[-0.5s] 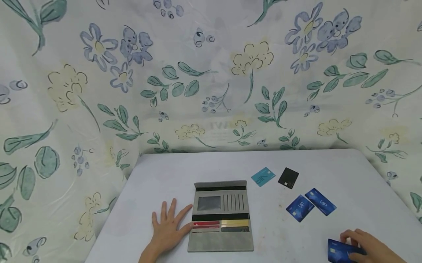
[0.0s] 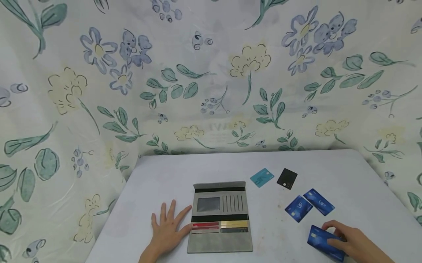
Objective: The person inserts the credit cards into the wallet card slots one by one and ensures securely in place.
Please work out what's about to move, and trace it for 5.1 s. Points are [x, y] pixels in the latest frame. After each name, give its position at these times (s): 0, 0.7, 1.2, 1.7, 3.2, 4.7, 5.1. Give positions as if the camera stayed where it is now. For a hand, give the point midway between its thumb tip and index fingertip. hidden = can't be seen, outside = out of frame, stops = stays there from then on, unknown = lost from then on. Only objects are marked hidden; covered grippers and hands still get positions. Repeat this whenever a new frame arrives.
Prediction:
blue credit card: [326, 243] [272, 209] [245, 203] [234, 206] [232, 203] [209, 204] [208, 204]
right hand: [310, 234] [261, 201] [235, 196] [225, 199] [225, 202] [202, 203] [200, 205]

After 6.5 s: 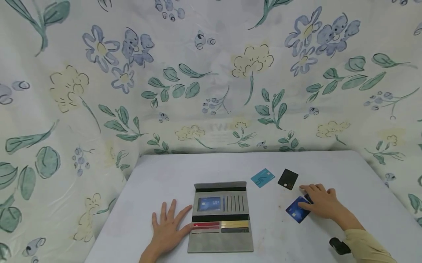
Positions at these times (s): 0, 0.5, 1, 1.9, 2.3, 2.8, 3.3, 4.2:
blue credit card: [322, 203] [326, 203] [332, 201] [325, 197] [304, 193] [277, 192] [256, 197] [239, 201]
right hand: [287, 195] [315, 199] [322, 202] [316, 200] [295, 194] [267, 195] [247, 200] [230, 205]

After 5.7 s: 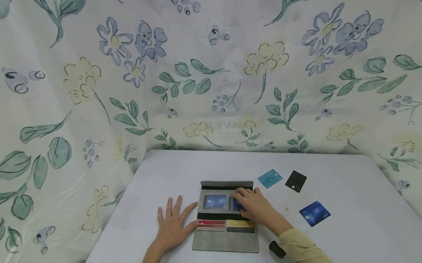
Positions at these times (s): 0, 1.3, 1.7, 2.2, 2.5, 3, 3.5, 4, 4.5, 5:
right hand: [224, 201] [233, 201] [230, 200] [230, 199] [229, 199] [225, 199] [224, 200] [234, 200] [248, 192] [251, 182]

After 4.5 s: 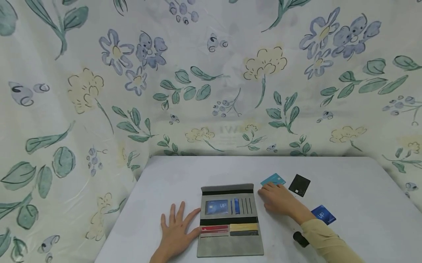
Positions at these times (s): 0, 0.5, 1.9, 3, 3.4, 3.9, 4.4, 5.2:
teal credit card: [273, 182] hidden [276, 200] [267, 201] [259, 203] [255, 202] [250, 203] [248, 206]
right hand: [250, 196] [253, 186] [267, 198] [259, 205] [253, 207] [249, 205] [245, 209] [242, 213]

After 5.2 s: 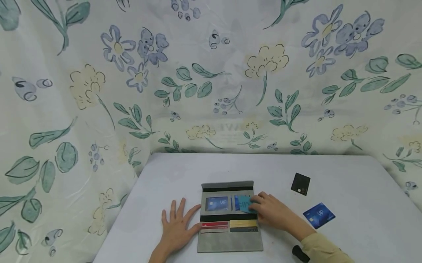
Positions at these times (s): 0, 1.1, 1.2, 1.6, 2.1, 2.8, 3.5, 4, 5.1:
right hand: [242, 210] [236, 204] [234, 204] [231, 203] [239, 199] [239, 199] [233, 200] [230, 201] [279, 186]

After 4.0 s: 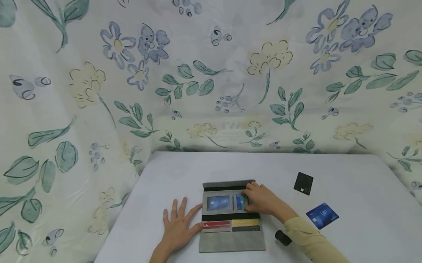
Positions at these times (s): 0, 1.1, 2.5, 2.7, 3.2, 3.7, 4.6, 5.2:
black credit card: [303, 183] [303, 183] [319, 190] [319, 190] [315, 188] [293, 191] [258, 200] [255, 205]
right hand: [232, 200] [282, 186] [309, 190] [310, 191] [306, 190] [283, 194] [248, 203] [244, 210]

